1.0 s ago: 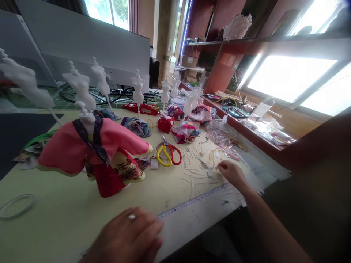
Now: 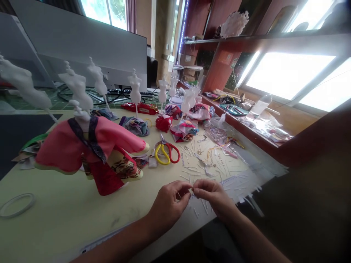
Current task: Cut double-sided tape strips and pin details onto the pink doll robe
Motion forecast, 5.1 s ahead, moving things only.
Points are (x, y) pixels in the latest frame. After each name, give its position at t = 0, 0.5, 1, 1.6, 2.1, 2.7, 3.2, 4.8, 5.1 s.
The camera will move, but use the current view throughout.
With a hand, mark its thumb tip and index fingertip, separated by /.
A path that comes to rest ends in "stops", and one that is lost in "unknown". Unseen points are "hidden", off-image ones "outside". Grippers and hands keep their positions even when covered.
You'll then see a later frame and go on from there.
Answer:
small jewel pendant: (191, 191) (185, 199) (173, 203) (159, 206) (155, 205) (152, 206) (152, 206) (70, 184) (44, 171)
left hand: (190, 193)/(194, 189) (187, 202)/(190, 198) (176, 202)/(177, 207) (162, 203)/(162, 210) (153, 207)/(156, 205) (150, 207)/(153, 207) (148, 208)/(153, 210) (59, 188)/(59, 186) (31, 174)/(34, 173)
right hand: (194, 191)/(194, 192) (190, 197)/(186, 201) (178, 202)/(176, 207) (166, 205)/(161, 209) (159, 206)/(159, 211) (154, 204)/(155, 211) (154, 206)/(155, 215) unknown

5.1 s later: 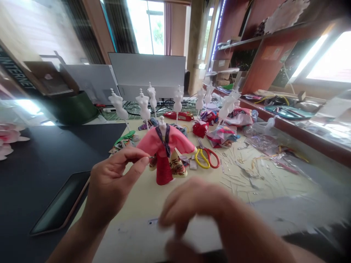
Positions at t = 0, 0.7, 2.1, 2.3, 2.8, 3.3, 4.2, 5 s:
small jewel pendant: (151, 157) (160, 143) (159, 134) stops
left hand: (147, 158)/(147, 157) (157, 141)/(157, 147) (156, 133)/(160, 123) stops
right hand: (172, 213)/(174, 213) (169, 145)/(164, 144) (166, 135)/(161, 136) (165, 134)/(160, 134) (167, 132)/(162, 135) (165, 132)/(160, 132) (164, 133)/(160, 136) (163, 133)/(158, 132)

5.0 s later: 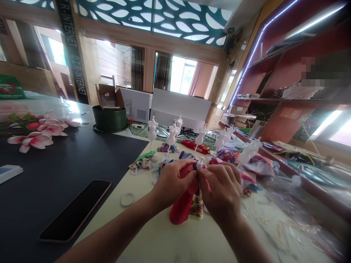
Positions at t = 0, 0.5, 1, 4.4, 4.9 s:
right hand: (203, 172)/(200, 170) (207, 178)/(201, 168) (204, 182)/(199, 171) outside outside

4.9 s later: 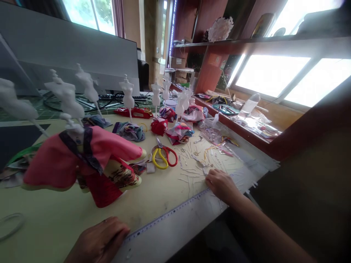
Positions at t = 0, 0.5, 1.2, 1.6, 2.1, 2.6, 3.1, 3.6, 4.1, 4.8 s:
silver chain trim: hidden hidden hidden (208, 178) (209, 179) (212, 179) (208, 182) (160, 220) (145, 226) (140, 239)
left hand: (129, 232)/(128, 238) (123, 230)/(122, 241) (125, 231)/(125, 240) (126, 231)/(125, 240) (125, 231)/(124, 239) (125, 231)/(125, 238) (133, 231)/(137, 230) (152, 225)/(155, 230) (131, 234)/(138, 232) (126, 252)/(139, 244)
right hand: (209, 179)/(209, 184) (210, 179)/(210, 185) (212, 179)/(210, 181) (210, 179)/(210, 185) (213, 177)/(214, 182) (214, 178)/(215, 183) (210, 180)/(210, 185) (170, 215)/(162, 224) (152, 236)/(145, 217) (152, 238)/(146, 247)

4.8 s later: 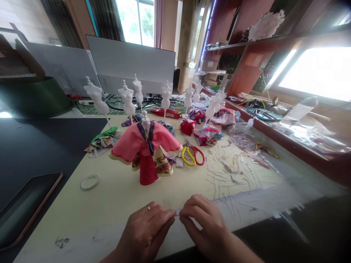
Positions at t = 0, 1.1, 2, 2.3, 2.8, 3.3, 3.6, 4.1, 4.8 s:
red and yellow scissors: (191, 153) (191, 153) (191, 153) (191, 153) (191, 153) (191, 153) (190, 152) (219, 153) (265, 168)
wide double-sided tape roll: (188, 151) (188, 151) (188, 151) (188, 151) (188, 151) (188, 151) (188, 151) (188, 150) (214, 174)
silver chain trim: (178, 213) (165, 237) (165, 239) (164, 240) (167, 238) stops
left hand: (169, 218)/(178, 216) (153, 241)/(161, 241) (153, 249)/(160, 244) (149, 252)/(159, 243) (151, 251)/(160, 244) (148, 232)/(156, 225) (169, 219)/(173, 217) (190, 158)/(192, 159) (216, 178)/(221, 185)
right hand: (186, 216)/(182, 221) (177, 239)/(174, 248) (184, 245)/(174, 245) (184, 245)/(174, 244) (186, 244)/(174, 241) (197, 159)/(198, 159) (193, 158)/(195, 151) (221, 159)/(222, 154) (239, 174)/(242, 168)

